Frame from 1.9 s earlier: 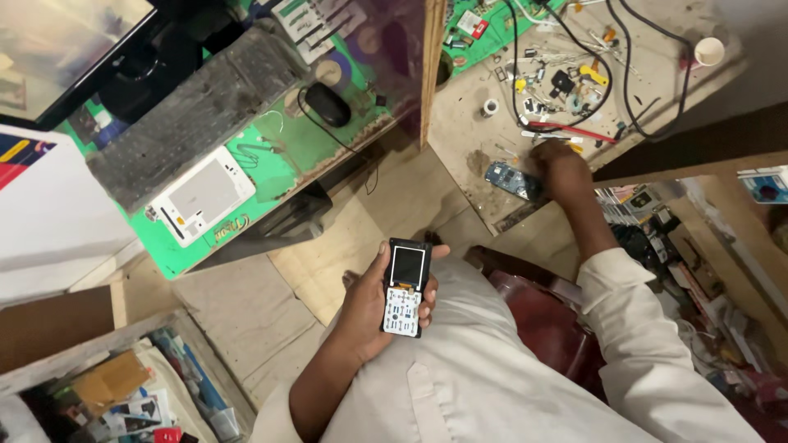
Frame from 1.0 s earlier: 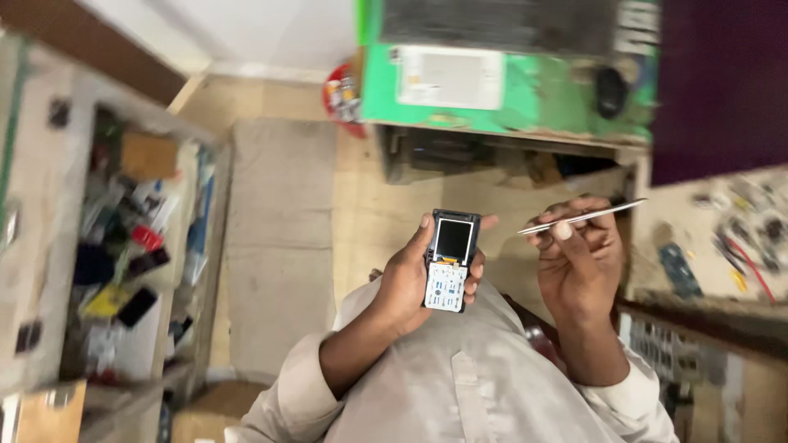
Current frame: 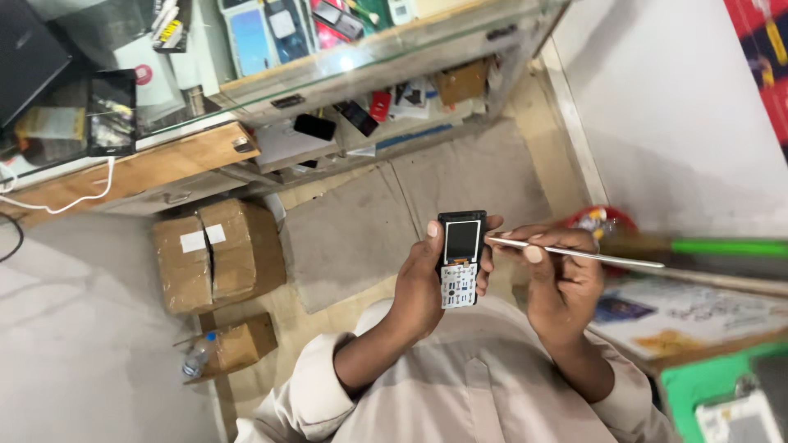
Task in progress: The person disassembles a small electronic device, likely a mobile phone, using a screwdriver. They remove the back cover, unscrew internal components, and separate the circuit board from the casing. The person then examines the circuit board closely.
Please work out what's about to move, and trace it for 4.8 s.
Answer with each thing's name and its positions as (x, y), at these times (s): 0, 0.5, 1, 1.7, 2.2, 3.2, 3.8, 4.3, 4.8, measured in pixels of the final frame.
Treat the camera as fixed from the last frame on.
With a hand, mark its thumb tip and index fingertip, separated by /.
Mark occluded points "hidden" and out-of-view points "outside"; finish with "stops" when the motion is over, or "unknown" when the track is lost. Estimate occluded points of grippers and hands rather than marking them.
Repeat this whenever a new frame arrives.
opened black keypad phone: (461, 260) (406, 84) outside outside outside outside outside outside outside
long metal tweezers: (575, 253) (499, 35) outside outside outside outside outside outside outside
left hand: (430, 220)/(495, 221) (365, 49)/(428, 48) outside outside outside outside outside outside outside
right hand: (532, 250)/(538, 242) (455, 49)/(465, 15) outside outside outside outside outside outside outside

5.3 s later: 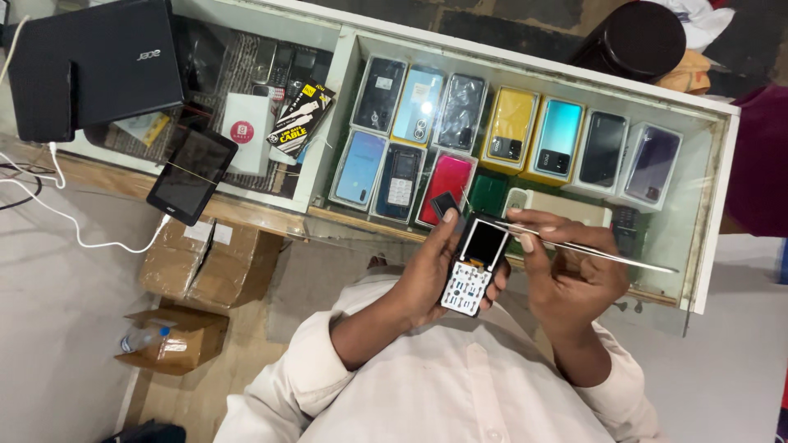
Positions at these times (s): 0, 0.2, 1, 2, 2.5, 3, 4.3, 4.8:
opened black keypad phone: (475, 265) (479, 283) (480, 303) (487, 304) (478, 268) (491, 268) (474, 263) (480, 253)
long metal tweezers: (586, 250) (578, 239) (543, 241) (538, 205) (668, 241) (533, 322) (534, 266) (545, 259)
left hand: (448, 208)/(504, 250) (454, 219)/(511, 268) (463, 232)/(510, 289) (472, 243)/(516, 297) (460, 230)/(519, 244) (467, 266)/(518, 255) (449, 239)/(494, 238) (454, 223)/(495, 237)
right hand: (529, 234)/(551, 228) (519, 235)/(541, 228) (505, 262)/(511, 247) (503, 250)/(509, 233) (647, 248)/(631, 252) (525, 267)/(534, 258) (523, 260)/(520, 245) (516, 253)/(535, 253)

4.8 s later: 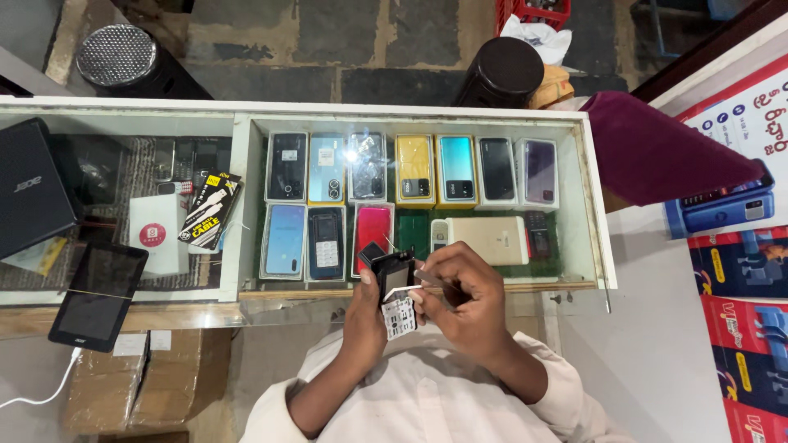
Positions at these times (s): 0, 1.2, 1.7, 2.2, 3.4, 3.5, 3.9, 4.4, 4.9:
opened black keypad phone: (396, 293) (388, 296) (392, 302) (391, 305) (397, 314) (397, 313) (397, 312) (399, 310) (390, 315)
long metal tweezers: (443, 285) (442, 286) (431, 299) hidden (438, 296) (437, 296) (440, 303) (446, 296) (475, 269)
small square grey and black pad: (396, 278) (359, 286) (365, 300) (363, 319) (383, 311) (383, 311) (382, 313) (394, 308) (418, 282)
left hand: (363, 273)/(408, 274) (356, 262)/(415, 267) (363, 274)/(411, 277) (357, 279)/(418, 276) (372, 277)/(420, 300) (370, 278)/(418, 298) (368, 278)/(420, 292) (371, 271)/(422, 285) (356, 273)/(423, 281)
right hand: (418, 287)/(434, 282) (403, 297)/(417, 261) (413, 298)/(419, 292) (406, 307)/(422, 308) (420, 297)/(416, 295) (421, 299)/(415, 296) (420, 301)/(417, 299) (430, 297)/(429, 296) (453, 272)/(462, 265)

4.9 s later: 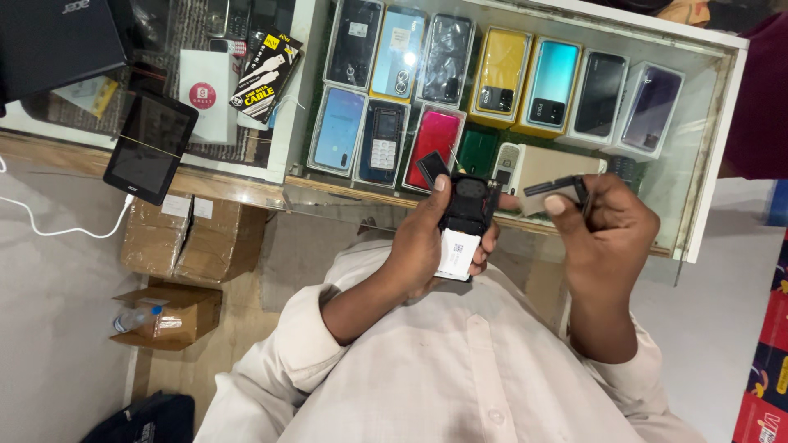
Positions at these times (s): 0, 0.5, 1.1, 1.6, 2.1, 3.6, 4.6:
opened black keypad phone: (464, 230) (451, 231) (451, 231) (442, 227) (450, 236) (469, 232) (473, 232)
long metal tweezers: (584, 199) (540, 154) (565, 178) (612, 174) (565, 212) (588, 211) (566, 190)
small square grey and black pad: (550, 194) (525, 162) (490, 178) stops
left hand: (437, 172)/(510, 200) (421, 173)/(499, 196) (421, 176)/(497, 198) (414, 174)/(486, 193) (430, 180)/(491, 208) (452, 189)/(495, 225) (458, 196)/(487, 250)
right hand: (553, 197)/(564, 192) (524, 160)/(537, 147) (577, 142)/(555, 158) (601, 173)/(595, 170) (527, 204)/(525, 200) (547, 189)/(596, 196) (518, 183)/(557, 181)

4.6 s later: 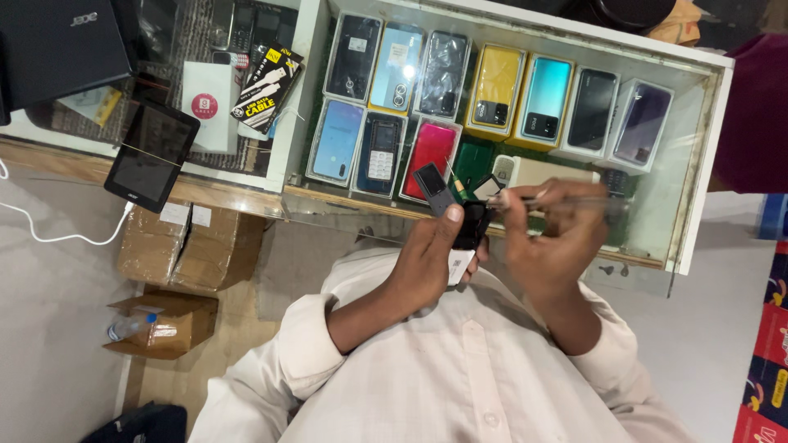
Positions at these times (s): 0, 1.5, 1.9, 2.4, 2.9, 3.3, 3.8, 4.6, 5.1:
opened black keypad phone: (467, 242) (466, 260) (462, 267) (460, 256) (457, 255) (445, 251) (437, 245) (435, 241) (441, 236)
long metal tweezers: (557, 202) (580, 201) (564, 258) (550, 287) (551, 255) (555, 246) (542, 213) (536, 228) (542, 220)
left hand: (452, 206)/(481, 260) (456, 206)/(509, 244) (451, 206)/(495, 255) (446, 216)/(483, 245) (438, 220)/(491, 215) (419, 203)/(486, 206) (408, 191)/(480, 191) (408, 195)/(471, 185) (414, 189)/(477, 181)
right hand: (511, 195)/(548, 193) (526, 201)/(567, 192) (510, 243)/(557, 243) (499, 267)/(538, 264) (551, 238)/(549, 235) (621, 206)/(585, 207) (579, 202)/(541, 208) (521, 220)/(526, 212) (527, 211)/(529, 203)

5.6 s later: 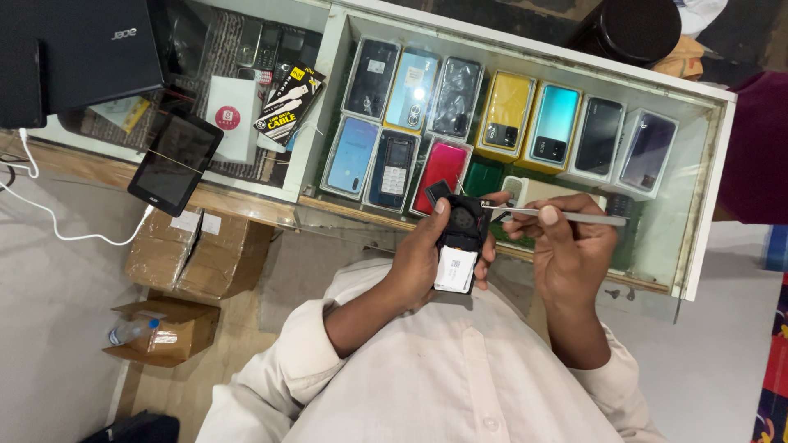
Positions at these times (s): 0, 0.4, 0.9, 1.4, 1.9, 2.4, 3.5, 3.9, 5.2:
opened black keypad phone: (461, 245) (466, 240) (470, 242) (468, 243) (465, 237) (470, 238) (470, 233) (479, 241) (466, 221)
long metal tweezers: (555, 214) (567, 232) (571, 223) (563, 214) (567, 220) (568, 226) (579, 218) (558, 217) (533, 222)
left hand: (438, 195)/(497, 197) (446, 196)/(500, 190) (447, 194)/(506, 193) (447, 193)/(506, 195) (445, 190)/(505, 195) (453, 193)/(508, 198) (453, 187)/(510, 191) (466, 198)/(507, 218) (446, 176)/(496, 184)
right hand: (550, 209)/(547, 206) (552, 223)/(557, 216) (560, 216)/(559, 211) (560, 209)/(557, 204) (565, 213)/(562, 211) (555, 219)/(556, 212) (578, 211)/(574, 214) (530, 216)/(524, 199) (510, 220)/(504, 214)

